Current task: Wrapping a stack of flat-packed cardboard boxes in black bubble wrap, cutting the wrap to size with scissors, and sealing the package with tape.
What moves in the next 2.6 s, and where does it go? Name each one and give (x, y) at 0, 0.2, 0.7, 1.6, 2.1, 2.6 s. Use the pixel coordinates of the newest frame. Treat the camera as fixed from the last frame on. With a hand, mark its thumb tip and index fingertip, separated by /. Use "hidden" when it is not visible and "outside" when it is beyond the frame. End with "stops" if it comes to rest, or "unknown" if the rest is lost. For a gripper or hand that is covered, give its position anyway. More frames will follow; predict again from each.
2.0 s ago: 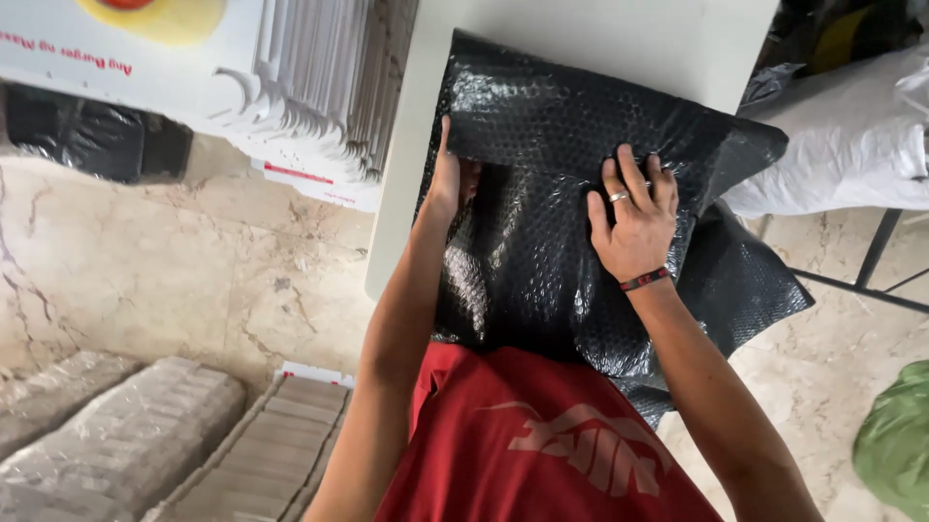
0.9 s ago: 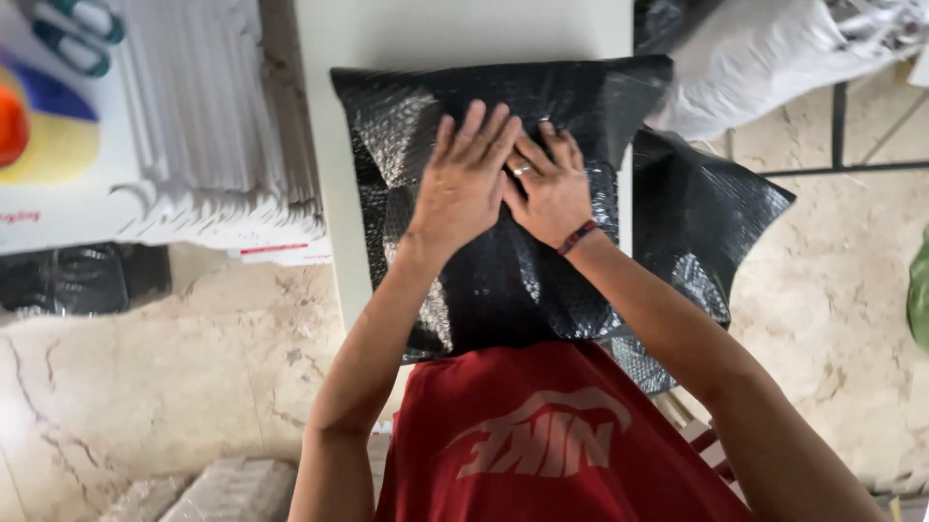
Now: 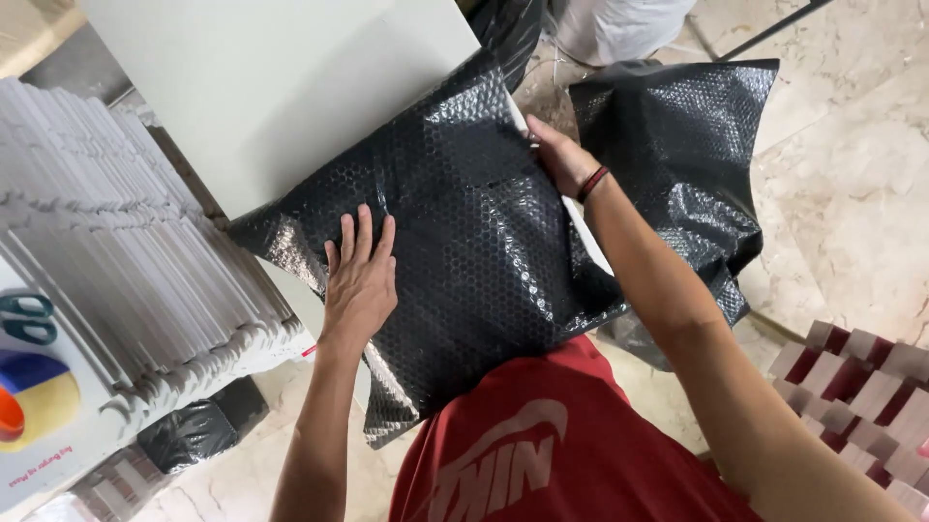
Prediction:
black bubble wrap around a box stack: (443, 246) (444, 246) (440, 244) (394, 279) (399, 275) (398, 269)
left hand: (390, 259)/(392, 219) (389, 260)/(390, 218) (386, 257)/(388, 216) (381, 228)/(384, 207) (390, 226)/(392, 205) (391, 225)/(392, 203)
right hand: (534, 110)/(507, 141) (505, 141)/(514, 132) (509, 135)/(528, 114) (409, 271)/(398, 237) stops

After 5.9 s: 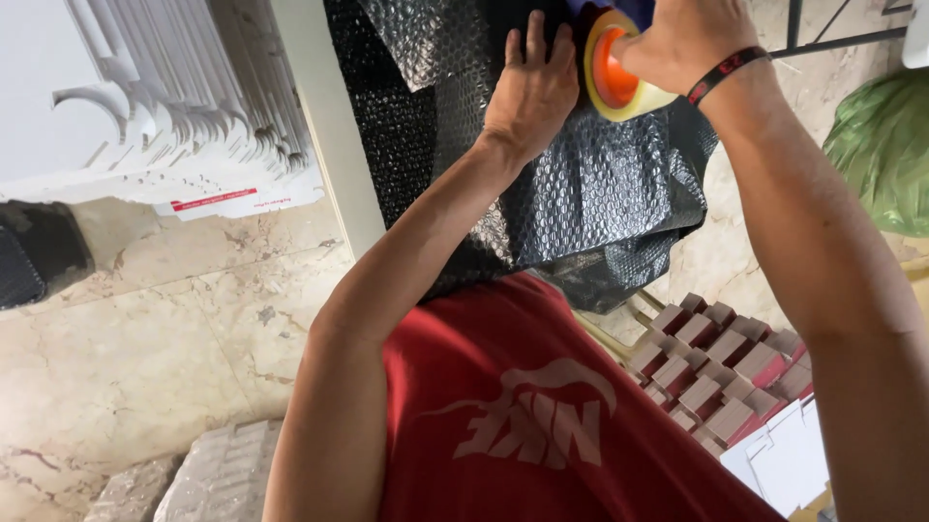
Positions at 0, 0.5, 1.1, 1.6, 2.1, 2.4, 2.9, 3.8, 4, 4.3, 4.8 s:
black bubble wrap around a box stack: (515, 101) (514, 104) (515, 100) (506, 98) (538, 94) (587, 93) (625, 88) (527, 77) (523, 76) (516, 76) (507, 73)
blue and orange tape dispenser: hidden (634, 140) (631, 140) (713, 118) (860, 268) (881, 236) (775, 208) (572, 26) (554, 36) (540, 30) (536, 49)
left hand: (554, 79)/(570, 45) (552, 78)/(568, 38) (558, 77)/(571, 33) (564, 79)/(598, 33) (620, 133)/(624, 59) (643, 127)/(645, 43) (689, 148)/(656, 150) outside unknown

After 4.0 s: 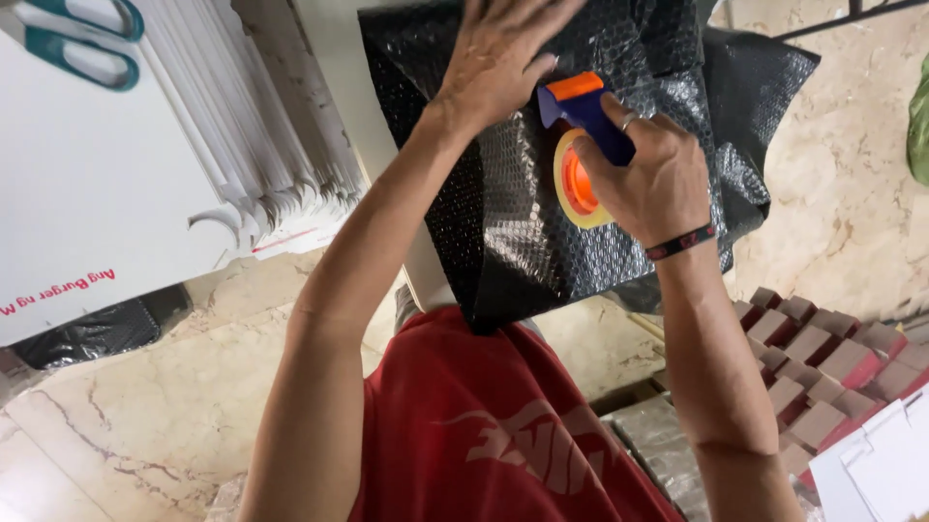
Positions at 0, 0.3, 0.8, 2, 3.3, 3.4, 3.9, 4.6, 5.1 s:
black bubble wrap around a box stack: (560, 133) (554, 135) (545, 132) (660, 178) (590, 116) (589, 114) (594, 120) (584, 123) (630, 144)
blue and orange tape dispenser: (588, 145) (585, 142) (612, 169) (758, 301) (776, 137) (768, 137) (757, 137) outside (800, 245)
right hand: (581, 135)/(606, 99) (578, 143)/(605, 104) (590, 132)/(623, 111) (745, 333)/(786, 292) (768, 133)/(789, 97) (765, 131)/(783, 97) (756, 130)/(772, 97) outside (806, 280)/(834, 231)

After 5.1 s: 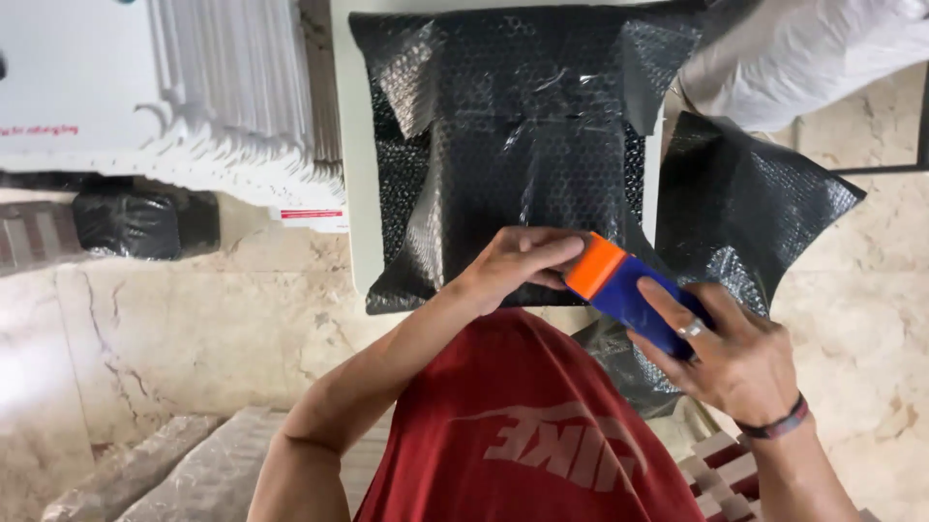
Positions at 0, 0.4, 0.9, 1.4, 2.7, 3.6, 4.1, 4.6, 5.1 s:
black bubble wrap around a box stack: (515, 152) (515, 152) (515, 152) (515, 152) (536, 164) (519, 159) (481, 163) (501, 148) (501, 148)
blue and orange tape dispenser: (631, 294) (582, 262) (671, 130) (658, 122) (721, 125) (868, 182) (637, 46) (345, 256) (425, 270)
left hand: (561, 230)/(592, 238) (505, 220)/(530, 229) (395, 114)/(395, 109) (417, 122)/(415, 115) (550, 92)/(500, 67) (635, 110)/(591, 31) (576, 213)/(553, 153) (244, 257)/(284, 245) (322, 237)/(337, 245)
right hand: (638, 337)/(655, 284) (578, 299)/(572, 249) (677, 166)/(663, 96) (667, 138)/(650, 86) (744, 146)/(731, 98) (822, 150)/(844, 148) (649, 63)/outside (282, 303)/(241, 276) (366, 310)/(339, 271)

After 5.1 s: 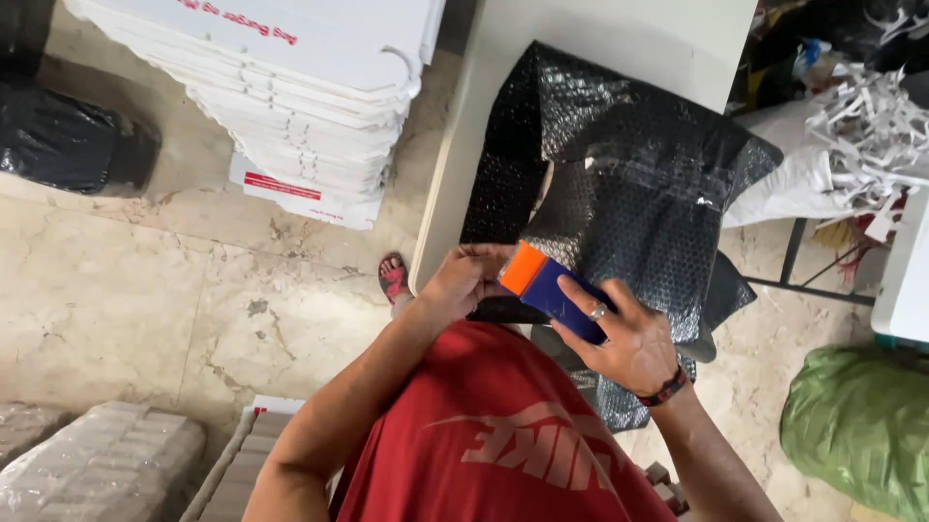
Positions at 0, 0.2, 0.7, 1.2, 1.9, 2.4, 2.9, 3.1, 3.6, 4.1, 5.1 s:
black bubble wrap around a box stack: (617, 200) (617, 200) (617, 200) (617, 200) (583, 203) (597, 210) stops
blue and orange tape dispenser: (555, 293) (597, 301) (739, 191) (730, 177) (692, 197) stops
short strip of clear tape: hidden (549, 256) (715, 238) (654, 244) (513, 221) (523, 204) (523, 137) (524, 135) (531, 197) (545, 204) (544, 192)
left hand: (518, 245)/(522, 255) (540, 245)/(548, 242) (716, 239)/(717, 224) (593, 189)/(651, 223) (493, 201)/(457, 181) (516, 199)/(490, 179) (557, 208)/(557, 201) (558, 207)/(561, 190) (558, 235)/(559, 201) (554, 228)/(555, 209) (571, 220)/(558, 208)
right hand: (558, 324)/(559, 284) (598, 336)/(601, 294) (776, 197)/(779, 173) (699, 211)/(726, 198) (517, 191)/(532, 187) (526, 196)/(565, 198) (525, 145)/(529, 171) (525, 139)/(526, 158) (532, 196)/(543, 188) (554, 197)/(557, 195) (551, 193)/(557, 187)

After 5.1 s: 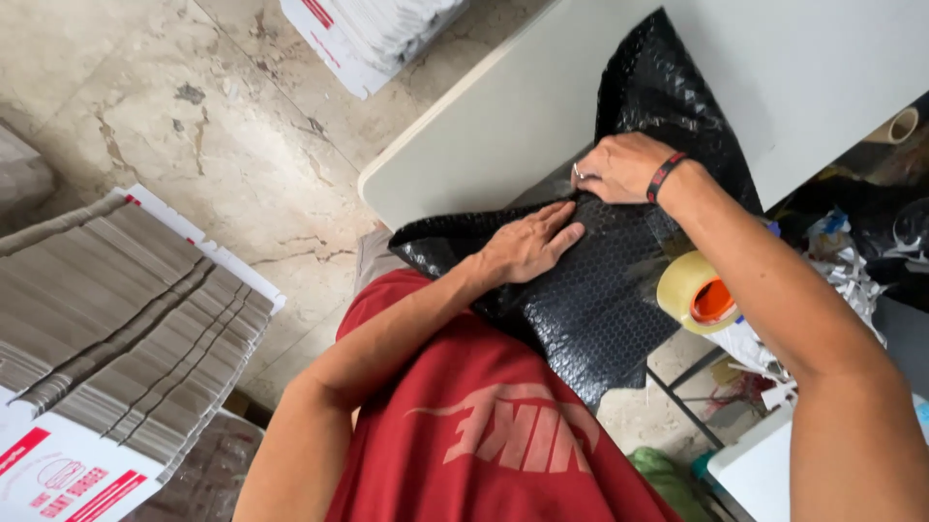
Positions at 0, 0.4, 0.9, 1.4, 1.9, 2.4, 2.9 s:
black bubble wrap around a box stack: (613, 235) (615, 239) (608, 241) (610, 248) (745, 335) stops
blue and orange tape dispenser: (708, 281) (708, 281) (708, 281) (708, 281) (733, 282) (689, 359) (560, 406)
short strip of clear tape: (572, 183) (571, 195) (589, 187) (592, 184) hidden hidden hidden
left hand: (582, 227)/(574, 207) (569, 222)/(541, 221) (550, 209)/(586, 180) (545, 230)/(591, 183) (551, 232)/(593, 200) (755, 319)/(702, 320) (642, 385)/(628, 377)
right hand: (578, 188)/(587, 186) (588, 197)/(598, 197) (597, 196)/(609, 200) (607, 199)/(616, 203) (758, 285)/(827, 267) (695, 396)/(752, 373) (550, 434)/(618, 421)

